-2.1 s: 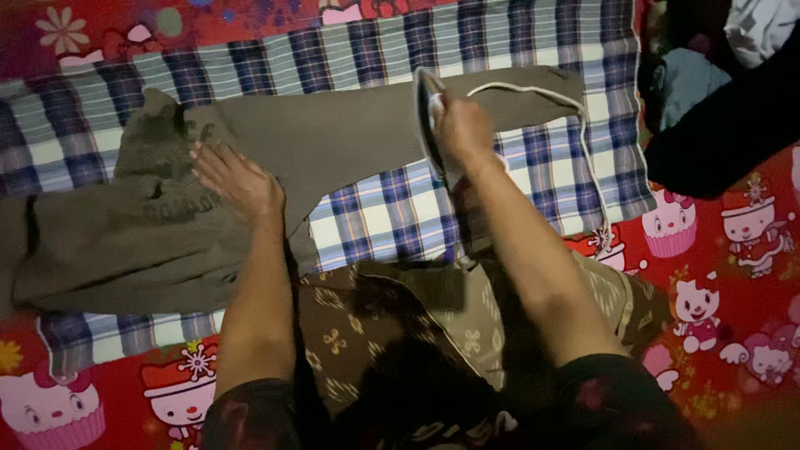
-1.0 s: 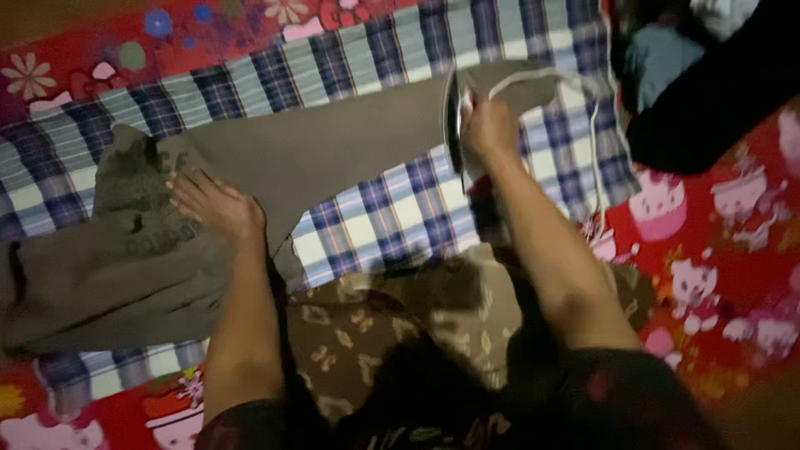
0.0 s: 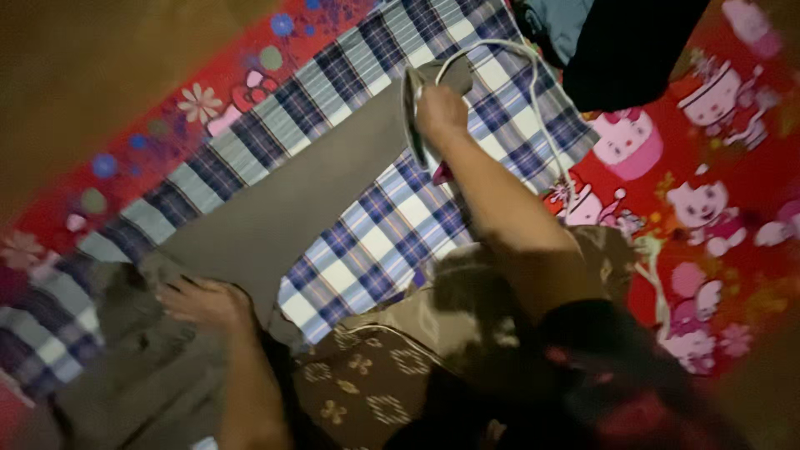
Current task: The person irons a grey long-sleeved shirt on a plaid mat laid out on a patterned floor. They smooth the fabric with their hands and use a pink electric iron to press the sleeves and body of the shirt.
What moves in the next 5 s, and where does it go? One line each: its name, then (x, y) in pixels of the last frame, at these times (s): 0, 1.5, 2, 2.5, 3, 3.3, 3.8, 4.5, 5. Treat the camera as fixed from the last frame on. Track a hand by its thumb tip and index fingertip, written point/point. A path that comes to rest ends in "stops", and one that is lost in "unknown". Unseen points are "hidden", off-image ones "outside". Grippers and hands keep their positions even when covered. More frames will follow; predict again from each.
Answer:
pink and white electric iron: (422, 124) (457, 197) stops
grey long-sleeved shirt: (202, 304) (194, 300) (180, 302) (184, 299) (177, 297) (172, 300) (172, 295) (195, 300) (195, 300)
left hand: (192, 278)/(169, 277) (350, 182)/(306, 153) (374, 153)/(378, 137) (397, 143)/(385, 111) (397, 146)/(385, 111) (398, 147)/(392, 112) (401, 147)/(394, 114) (399, 147)/(377, 103) (401, 151)/(367, 104)
right hand: (421, 104)/(426, 106) (470, 42)/(483, 44) (446, 79)/(463, 75) (456, 84)/(463, 80) (467, 78)/(476, 78) (440, 52)/(463, 56) (429, 57)/(433, 45) (419, 100)/(406, 82) (422, 82)/(431, 41)

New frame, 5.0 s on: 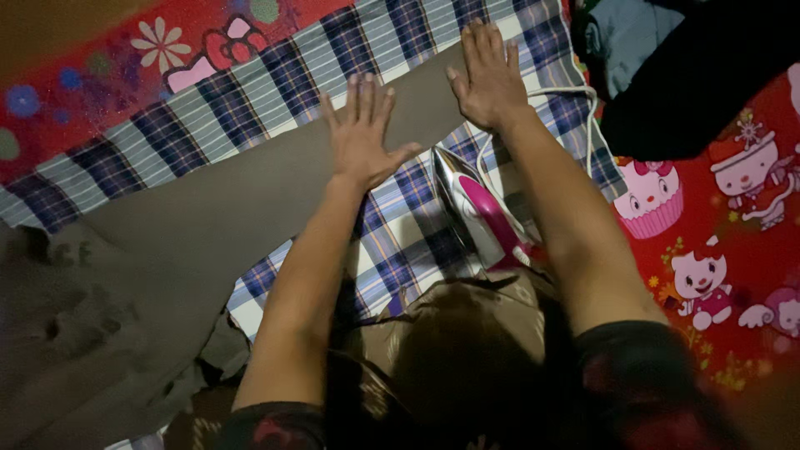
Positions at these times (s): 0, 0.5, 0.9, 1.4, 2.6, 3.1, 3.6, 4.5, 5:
pink and white electric iron: (476, 210) (476, 210) (493, 227) (461, 166) (386, 170) (400, 160) (426, 150) (461, 136) (471, 128)
left hand: (418, 148)/(388, 90) (402, 162)/(398, 132) (335, 190)/(321, 166) (305, 193)/(264, 174) (297, 194)/(259, 174) stops
right hand: (453, 74)/(469, 29) (491, 153)/(501, 160) (479, 218)/(496, 202) (455, 162)/(473, 142) (380, 155)/(375, 133) (394, 143)/(395, 124) (422, 131)/(426, 114) (461, 111)/(473, 98) (474, 106)/(487, 95)

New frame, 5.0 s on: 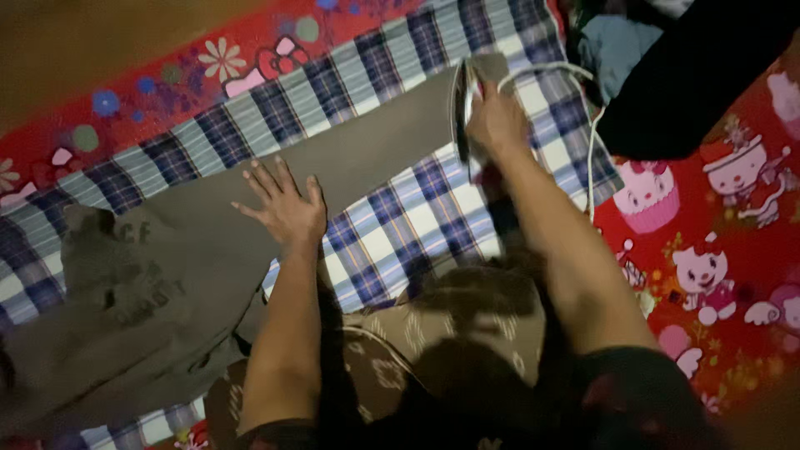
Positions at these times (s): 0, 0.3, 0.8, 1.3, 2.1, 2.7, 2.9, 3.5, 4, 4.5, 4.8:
pink and white electric iron: (472, 117) (478, 115) (486, 126) (433, 142) (423, 140) (423, 140) (423, 140) (423, 140) (402, 145) (353, 184) (353, 153)
grey long-sleeved shirt: (200, 252) (200, 252) (200, 252) (200, 252) (193, 259) (189, 255) (185, 253) (185, 266) stops
left hand: (309, 179)/(276, 159) (311, 179)/(277, 160) (311, 182)/(278, 163) (308, 183)/(275, 164) (332, 148)/(318, 134) (339, 128)/(330, 129) (340, 127)/(330, 129) (339, 135)/(328, 126) (276, 202)/(239, 186) stops
right hand: (476, 97)/(488, 88) (483, 94)/(492, 84) (479, 118)/(482, 96) (419, 135)/(421, 115) (404, 95)/(407, 85) (383, 87)/(386, 87) (374, 98)/(382, 94) (419, 118)/(441, 111) (393, 135)/(410, 128) (347, 173)/(365, 158) (344, 142)/(361, 134)

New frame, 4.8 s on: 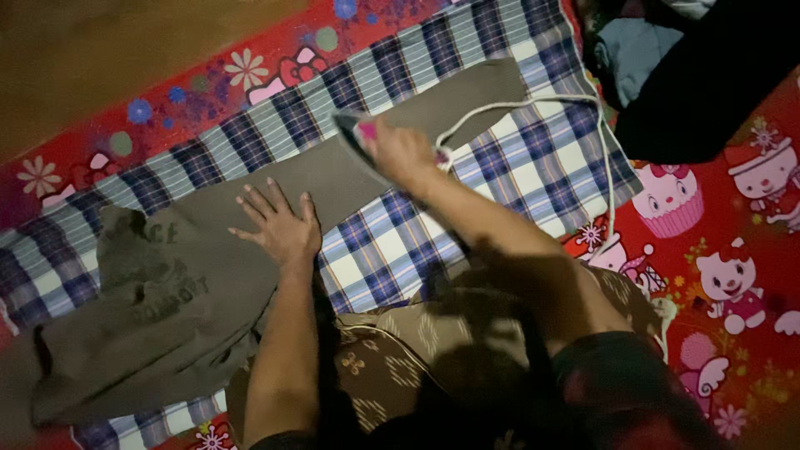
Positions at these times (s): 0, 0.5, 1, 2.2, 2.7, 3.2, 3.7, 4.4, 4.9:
pink and white electric iron: (375, 150) (461, 119) (495, 114) (525, 117) (540, 113) (557, 154) stops
grey long-sleeved shirt: (225, 256) (225, 256) (225, 256) (225, 256) (225, 256) (225, 256) (225, 256) (211, 259) (208, 259)
right hand: (367, 139)/(383, 131) (458, 101)/(479, 101) (493, 98)/(515, 92) (524, 92)/(548, 93) (534, 90)/(557, 96) (551, 75)/(561, 76) (520, 80)/(522, 85) (514, 89)/(528, 94) (517, 84)/(528, 83)

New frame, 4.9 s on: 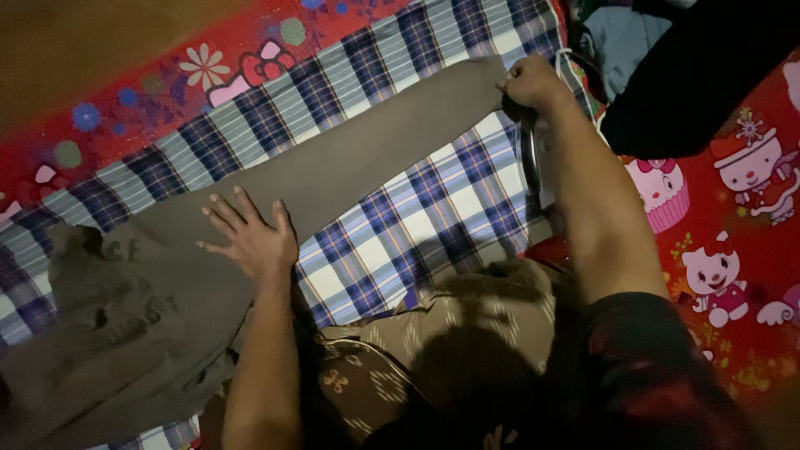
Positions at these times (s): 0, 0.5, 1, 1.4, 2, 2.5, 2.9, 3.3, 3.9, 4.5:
pink and white electric iron: (539, 157) (539, 157) (539, 157) (539, 157) (539, 157) (538, 162) (563, 162) (502, 129) (510, 98) (517, 101)
left hand: (276, 201)/(236, 187) (277, 202)/(236, 188) (278, 203)/(237, 190) (277, 203)/(235, 189) (278, 202)/(236, 188) (283, 205)/(241, 190) (406, 157)/(406, 151) (449, 130)/(440, 100) (455, 129)/(446, 94) (456, 128)/(445, 94)
right hand: (500, 81)/(512, 80) (485, 48)/(508, 52) (500, 51)/(506, 33) (495, 54)/(513, 47) (472, 60)/(475, 57) (541, 140)/(564, 130) (555, 138)/(574, 125) (490, 123)/(487, 106) (504, 84)/(506, 66) (510, 90)/(512, 76)

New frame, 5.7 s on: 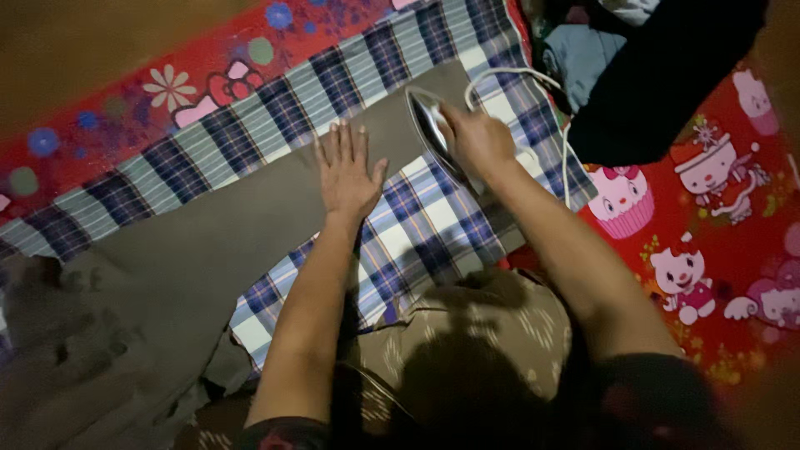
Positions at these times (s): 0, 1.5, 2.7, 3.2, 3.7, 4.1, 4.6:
pink and white electric iron: (441, 140) (434, 127) (410, 126) (386, 147) (374, 160) (360, 180) (336, 182)
left hand: (383, 160)/(359, 127) (377, 157)/(353, 125) (186, 248)/(143, 243) (188, 249)/(141, 246) (175, 255)/(126, 256) stops
right hand: (439, 123)/(441, 107) (434, 110)/(437, 95) (401, 112)/(405, 98) (382, 137)/(382, 121) (366, 146)/(365, 132) (352, 165)/(346, 146) (326, 172)/(320, 155)

